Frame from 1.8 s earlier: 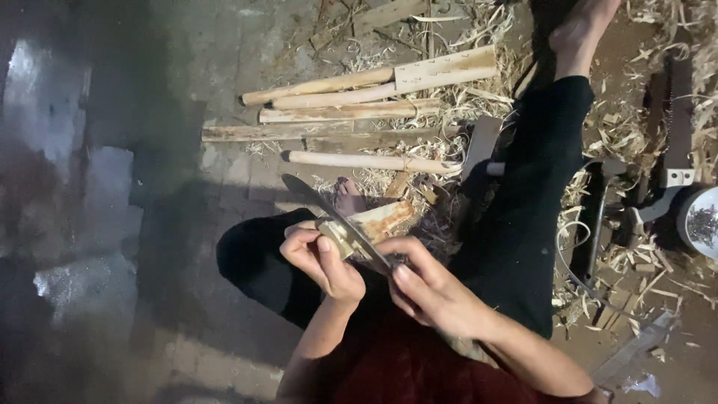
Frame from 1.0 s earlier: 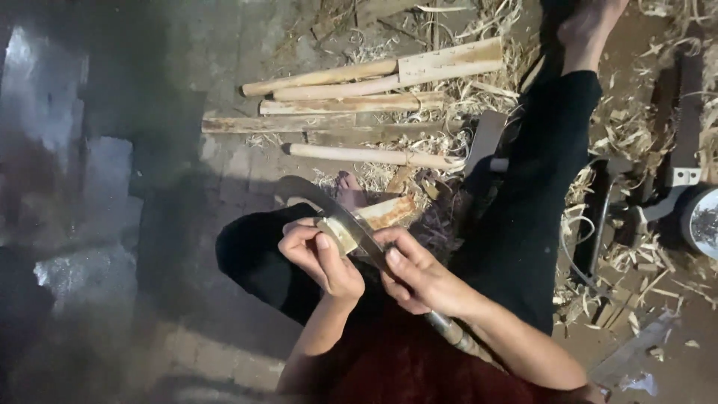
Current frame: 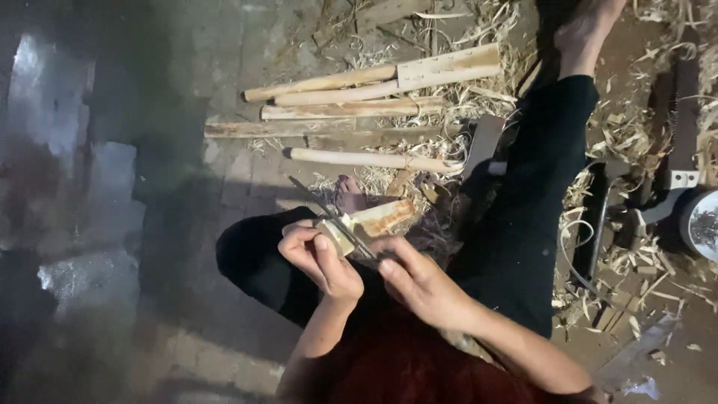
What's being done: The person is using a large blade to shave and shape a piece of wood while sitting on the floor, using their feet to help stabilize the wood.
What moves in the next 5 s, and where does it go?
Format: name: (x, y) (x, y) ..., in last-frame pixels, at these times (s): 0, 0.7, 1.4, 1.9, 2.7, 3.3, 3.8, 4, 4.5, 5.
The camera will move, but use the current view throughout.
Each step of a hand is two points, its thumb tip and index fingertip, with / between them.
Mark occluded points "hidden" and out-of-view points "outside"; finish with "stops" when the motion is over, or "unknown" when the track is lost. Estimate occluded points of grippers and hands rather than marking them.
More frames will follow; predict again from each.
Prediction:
curved sickle knife with wooden handle: (375, 258) (374, 269) (374, 255) (376, 252) (375, 261) (380, 270) (395, 251) (416, 232) (452, 215) (499, 225)
tapered pale wood piece with reddish patches: (370, 222) (366, 220) (364, 222) (367, 218) (362, 217) (358, 220) (357, 224) (358, 222) (351, 225) (384, 254)
left hand: (324, 242)/(318, 235) (322, 241)/(319, 234) (321, 233)/(318, 230) (318, 230)/(315, 227) (320, 236)/(317, 230) (312, 233)/(311, 229) (314, 244)/(314, 237) (311, 249)/(319, 246) (304, 247)/(319, 243) (344, 277)/(358, 277)
right hand: (386, 267)/(370, 253) (382, 277)/(370, 261) (387, 256)/(370, 254) (387, 253)/(370, 251) (379, 276)/(386, 272) (384, 284)/(392, 284) (390, 261)/(390, 251) (407, 240)/(409, 236) (465, 202)/(443, 206) (515, 214)/(485, 211)

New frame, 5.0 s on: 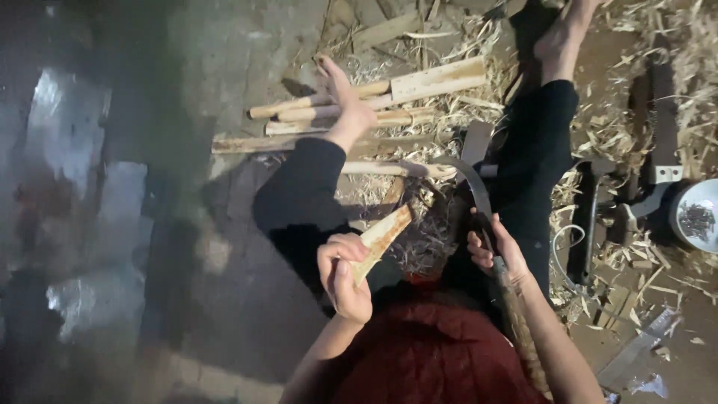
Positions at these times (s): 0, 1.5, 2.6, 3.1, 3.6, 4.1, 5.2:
curved sickle knife with wooden handle: (486, 222) (476, 215) (385, 242) (396, 215) (397, 216) (381, 235) (363, 269)
tapered pale wood piece with reddish patches: (377, 240) (352, 193) (363, 200) (340, 193) (360, 196) (356, 193) (346, 186)
left hand: (342, 261)/(355, 263) (280, 213)/(306, 224) (314, 232)/(306, 221) (271, 221)/(279, 218) (311, 232)/(324, 222) (302, 221)/(310, 221) (295, 213)/(289, 215)
right hand: (499, 211)/(472, 210) (477, 211)/(466, 203) (392, 251)/(392, 269) (404, 214)/(399, 237) (404, 221)/(401, 232) (391, 244)/(390, 257) (378, 284)/(380, 276)

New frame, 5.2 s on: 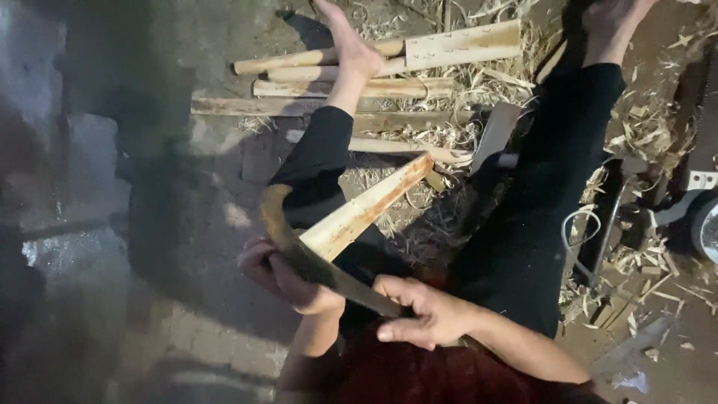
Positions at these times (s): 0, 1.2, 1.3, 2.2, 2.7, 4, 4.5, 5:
curved sickle knife with wooden handle: (370, 299) (368, 297) (379, 272) (371, 278) (372, 274) (371, 274) (381, 249) (363, 294)
tapered pale wood piece with reddish patches: (361, 212) (360, 212) (359, 217) (356, 219) (349, 220) (353, 217) (349, 217) (354, 215)
left hand: (295, 241)/(287, 248) (295, 247)/(283, 245) (285, 252)/(285, 244) (284, 251)/(289, 253) (286, 241)/(272, 250) (286, 243)/(287, 247) (278, 248)/(283, 241) (287, 244)/(275, 251)
right hand: (387, 321)/(389, 308) (383, 322)/(386, 308) (384, 307)/(389, 294) (381, 311)/(383, 303) (379, 304)/(380, 296) (380, 306)/(381, 297) (386, 286)/(387, 279) (379, 313)/(378, 299)

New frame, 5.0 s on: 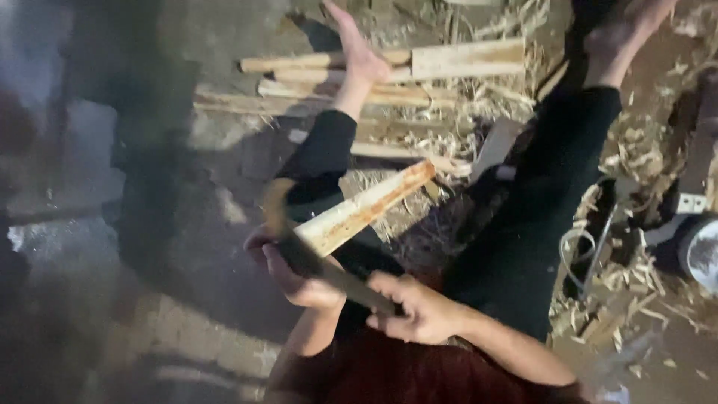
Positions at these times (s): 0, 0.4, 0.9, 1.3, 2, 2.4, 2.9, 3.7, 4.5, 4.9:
curved sickle knife with wooden handle: (361, 292) (370, 267) (371, 280) (364, 278) (363, 280) (364, 281) (384, 261) (390, 255) (386, 256) (443, 220)
left hand: (289, 238)/(278, 244) (312, 238)/(305, 242) (311, 245)/(295, 245) (271, 246)/(292, 244) (283, 228)/(267, 237) (294, 232)/(279, 238) (295, 242)/(298, 253) (269, 244)/(277, 244) (248, 230)/(256, 228) (277, 231)/(296, 226)
right hand: (376, 312)/(376, 298) (379, 290)/(377, 278) (382, 311)/(384, 296) (377, 297)/(378, 286) (379, 309)/(380, 292) (382, 304)/(377, 282) (392, 287)/(391, 275) (391, 268)/(389, 257) (392, 271)/(390, 258) (430, 227)/(435, 224)

